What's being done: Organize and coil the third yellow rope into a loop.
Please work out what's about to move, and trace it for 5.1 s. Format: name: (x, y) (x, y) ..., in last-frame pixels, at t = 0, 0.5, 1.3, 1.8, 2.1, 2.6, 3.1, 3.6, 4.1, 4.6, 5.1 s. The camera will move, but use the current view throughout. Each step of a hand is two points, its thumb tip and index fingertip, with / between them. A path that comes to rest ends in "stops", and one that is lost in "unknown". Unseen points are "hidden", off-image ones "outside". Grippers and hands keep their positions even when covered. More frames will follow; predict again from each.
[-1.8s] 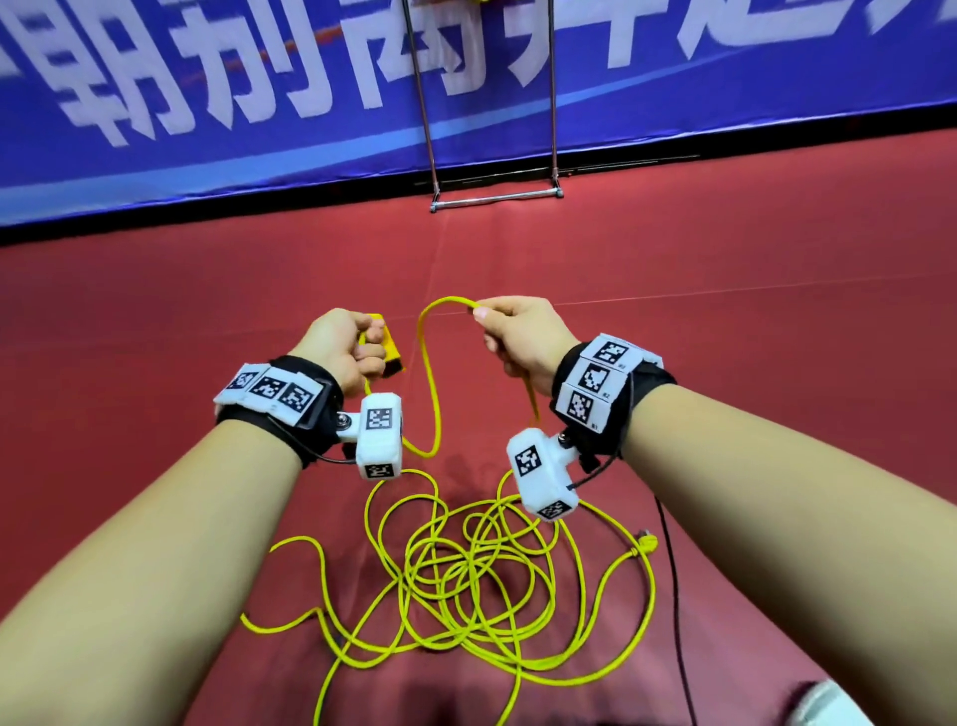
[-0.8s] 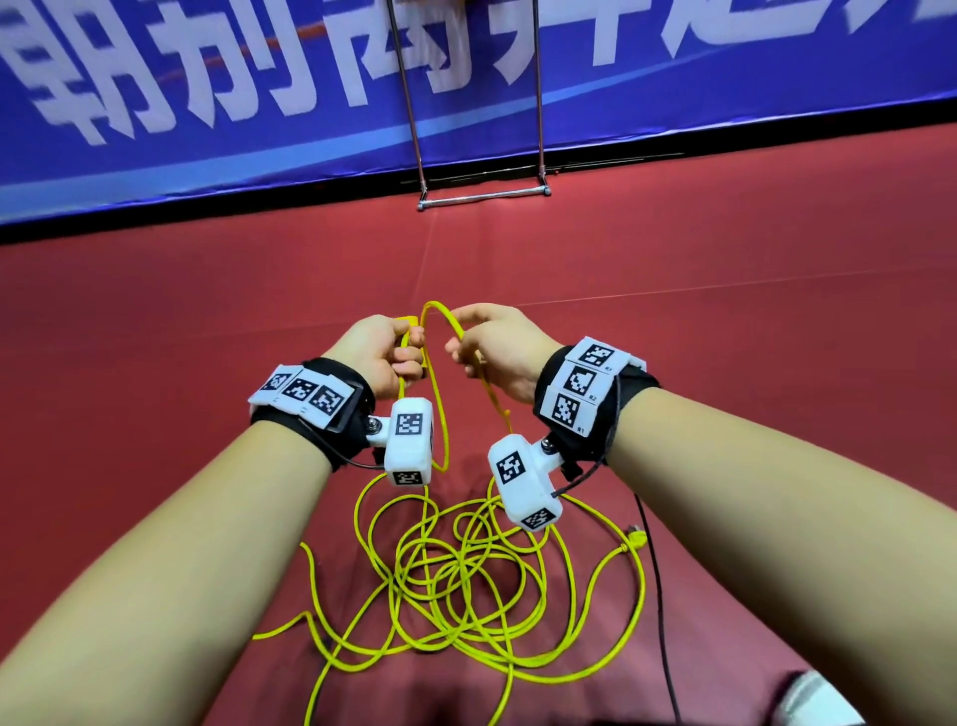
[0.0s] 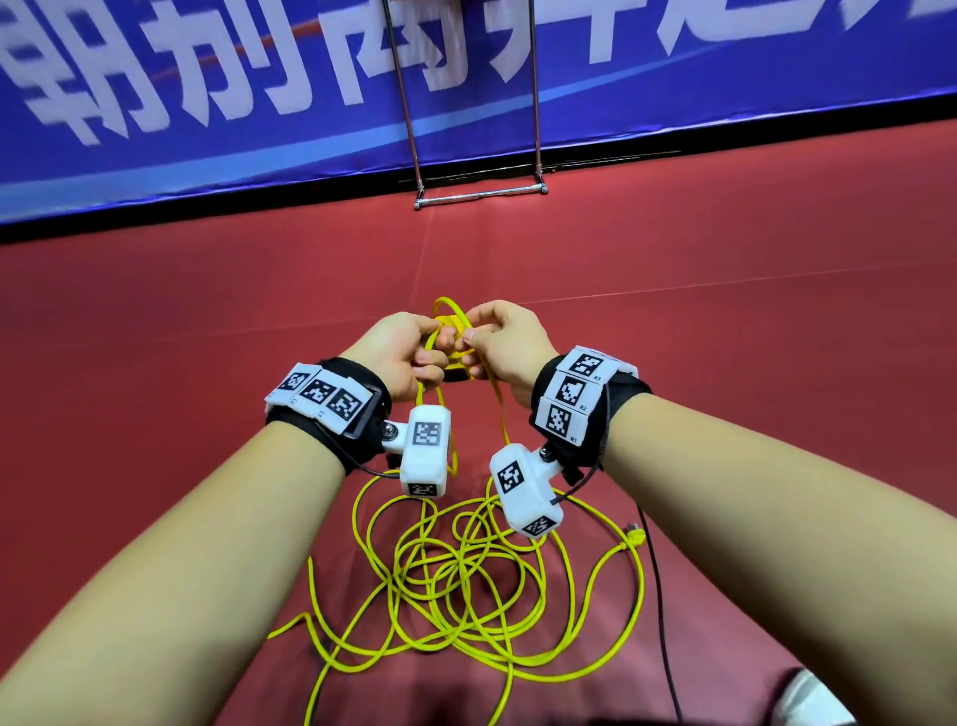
left hand: (439, 330)/(446, 333) (435, 334)/(440, 334) (397, 320)/(403, 322) (396, 328)/(397, 334) (396, 338)/(396, 332) (333, 297)/(333, 294) (364, 296)/(373, 306) (415, 331)/(416, 336) (432, 349)/(436, 357) (368, 319)/(377, 333) (371, 324)/(381, 337)
right hand: (472, 337)/(468, 325) (467, 338)/(465, 327) (445, 400)/(446, 403) (429, 399)/(444, 415) (431, 423)/(445, 436) (574, 467)/(578, 478) (551, 415)/(581, 409) (488, 368)/(473, 364) (441, 404)/(435, 362) (461, 409)/(454, 418) (497, 369)/(491, 373)

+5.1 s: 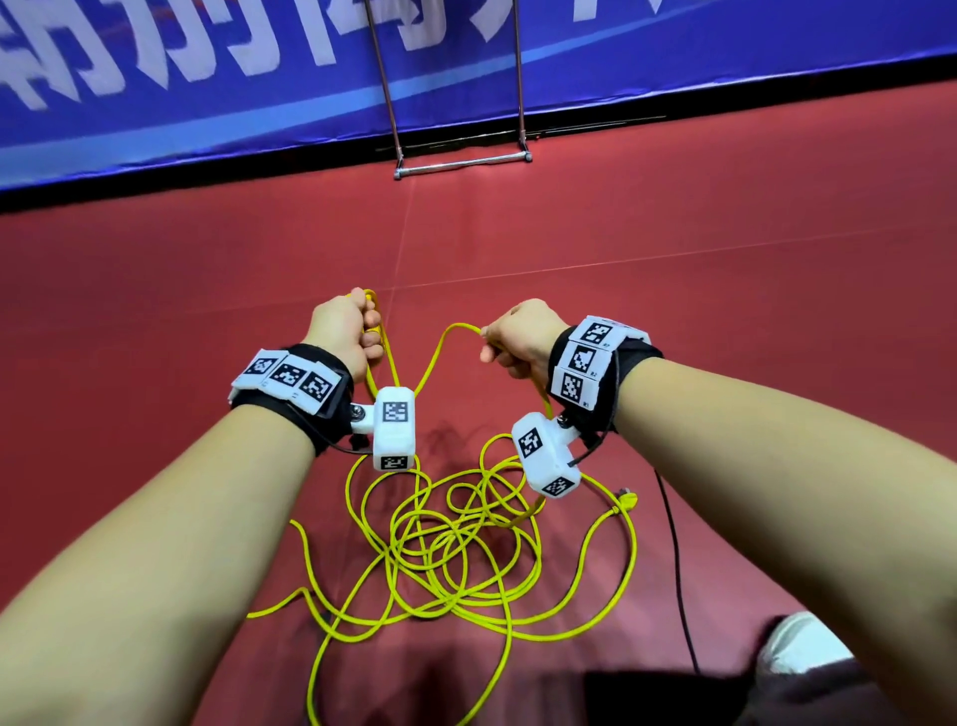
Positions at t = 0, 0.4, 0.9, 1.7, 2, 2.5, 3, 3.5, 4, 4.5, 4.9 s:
yellow rope-like extension cord: (453, 525) (456, 526) (457, 525) (456, 524) (458, 523) (457, 523) (453, 524) (451, 527) (444, 525) (436, 536) (428, 544)
left hand: (359, 293)/(370, 306) (409, 306)/(412, 316) (406, 325)/(403, 322) (404, 306)/(415, 317) (413, 298)/(422, 316) (432, 309)/(445, 320) (421, 319)/(422, 324) (398, 305)/(401, 296) (360, 293)/(349, 285) (330, 267)/(331, 265) (395, 276)/(391, 297)
right hand: (491, 337)/(485, 341) (464, 367)/(435, 343) (446, 368)/(436, 363) (455, 334)/(452, 328) (448, 340)/(424, 325) (440, 331)/(442, 319) (446, 352)/(420, 325) (447, 388)/(452, 369) (556, 420)/(560, 429) (530, 368)/(555, 392) (479, 312)/(460, 310)

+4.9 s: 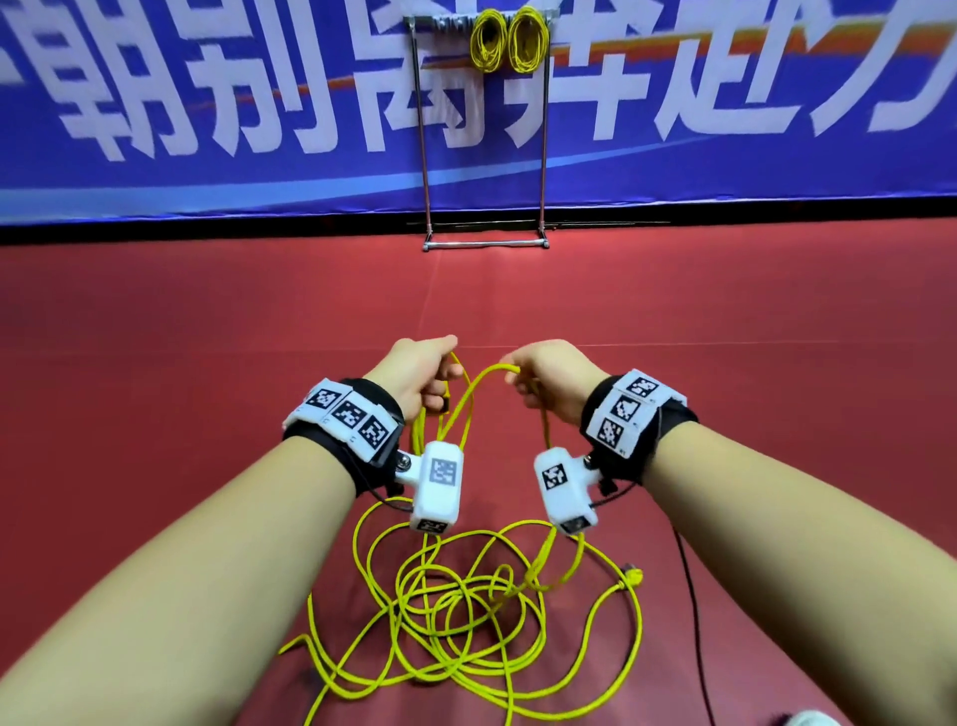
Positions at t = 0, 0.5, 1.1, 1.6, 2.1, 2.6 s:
left hand: (453, 339)/(448, 356) (440, 345)/(440, 341) (397, 352)/(402, 357) (403, 370)/(407, 369) (459, 364)/(466, 377) (420, 370)/(427, 369)
right hand: (521, 376)/(505, 373) (461, 398)/(481, 400) (543, 394)/(546, 406) (550, 394)/(540, 393) (476, 392)/(473, 385) (484, 411)/(472, 421)

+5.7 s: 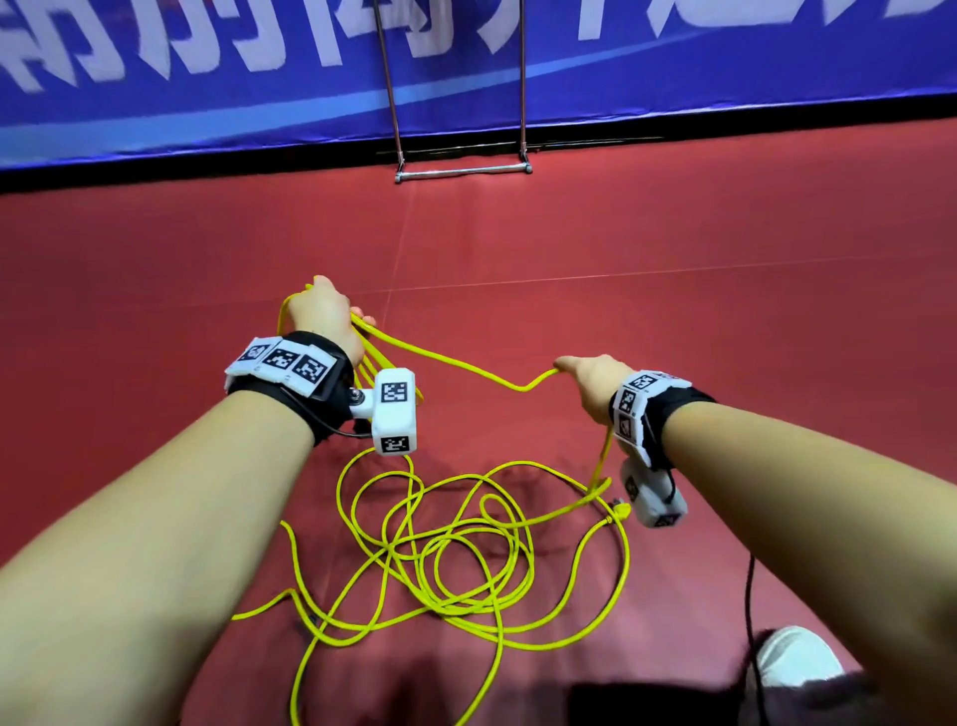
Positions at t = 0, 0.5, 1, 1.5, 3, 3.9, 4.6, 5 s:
left hand: (316, 286)/(333, 291) (397, 289)/(392, 297) (453, 293)/(439, 310) (457, 297)/(450, 321) (408, 308)/(401, 314) (424, 315)/(438, 323) (394, 302)/(406, 309) (391, 308)/(395, 320)
right hand: (602, 394)/(555, 362) (533, 352)/(523, 352) (472, 321)/(478, 297) (511, 334)/(505, 326) (504, 369)/(501, 369) (470, 397)/(473, 370) (520, 352)/(514, 362) (542, 400)/(545, 388)

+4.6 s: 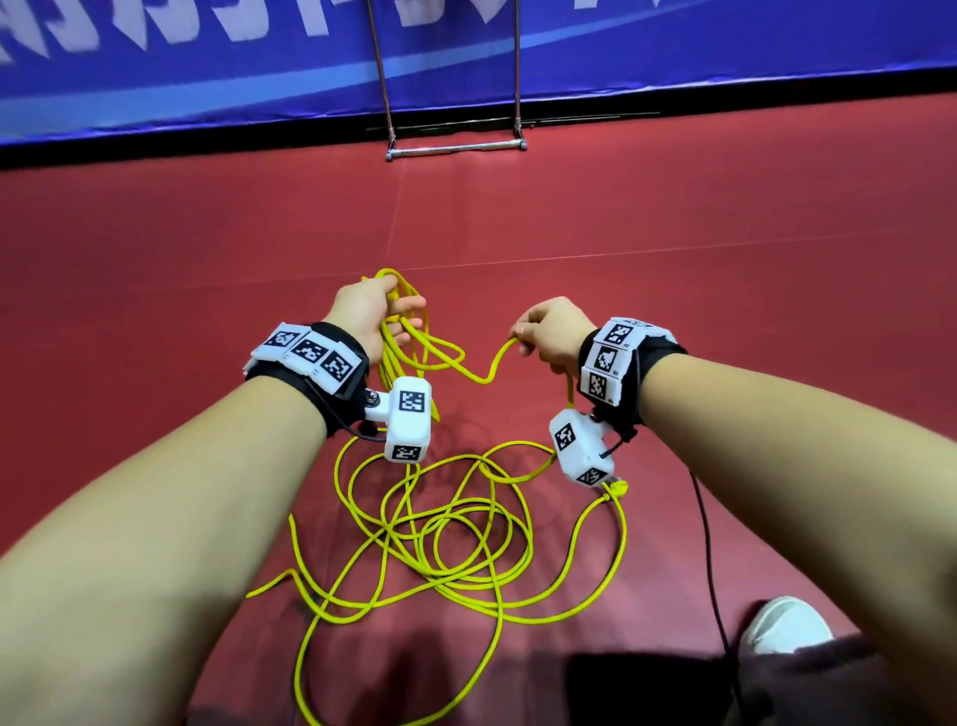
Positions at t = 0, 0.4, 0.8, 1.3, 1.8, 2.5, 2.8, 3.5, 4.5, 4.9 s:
left hand: (390, 280)/(403, 287) (387, 286)/(392, 298) (386, 290)/(383, 300) (369, 291)/(369, 306) (431, 292)/(433, 306) (442, 288)/(447, 300) (379, 283)/(379, 280) (275, 273)/(287, 271) (417, 289)/(406, 291) (458, 295)/(472, 313)
right hand: (520, 331)/(513, 341) (542, 379)/(544, 367) (561, 384)/(556, 379) (528, 376)/(541, 393) (487, 364)/(503, 387) (467, 365)/(473, 365) (481, 379)/(476, 375) (569, 381)/(570, 386) (498, 358)/(489, 364) (495, 334)/(488, 327)

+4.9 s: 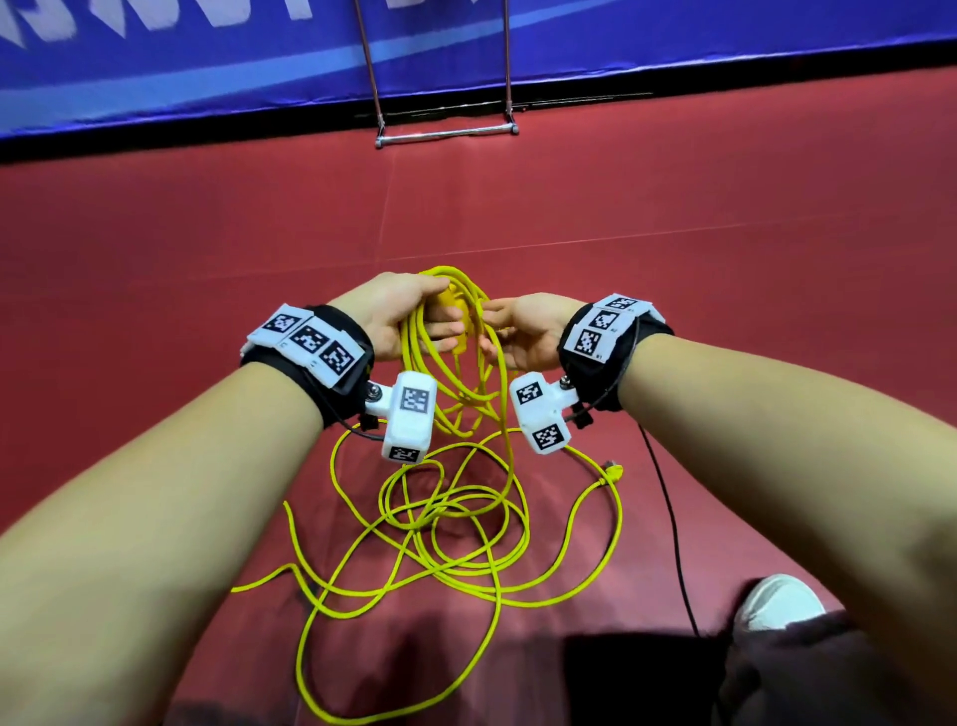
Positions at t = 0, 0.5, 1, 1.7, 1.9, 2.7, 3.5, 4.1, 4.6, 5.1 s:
yellow rope-like extension cord: (444, 495) (444, 495) (443, 495) (445, 498) (446, 496) (440, 492) (438, 495) (445, 451) stops
left hand: (447, 282)/(461, 300) (456, 312)/(454, 318) (441, 305)/(438, 301) (339, 296)/(335, 297) (349, 284)/(349, 292) (429, 287)/(428, 297) (414, 280)/(412, 281) (459, 314)/(446, 307) (459, 322)/(439, 320) (469, 304)/(444, 306)
right hand: (486, 321)/(479, 314) (464, 339)/(448, 325) (450, 321)/(442, 318) (504, 332)/(507, 333) (500, 329)/(507, 333) (479, 327)/(474, 335) (468, 342)/(455, 339) (499, 338)/(508, 312) (460, 315)/(475, 307) (465, 310)/(493, 300)

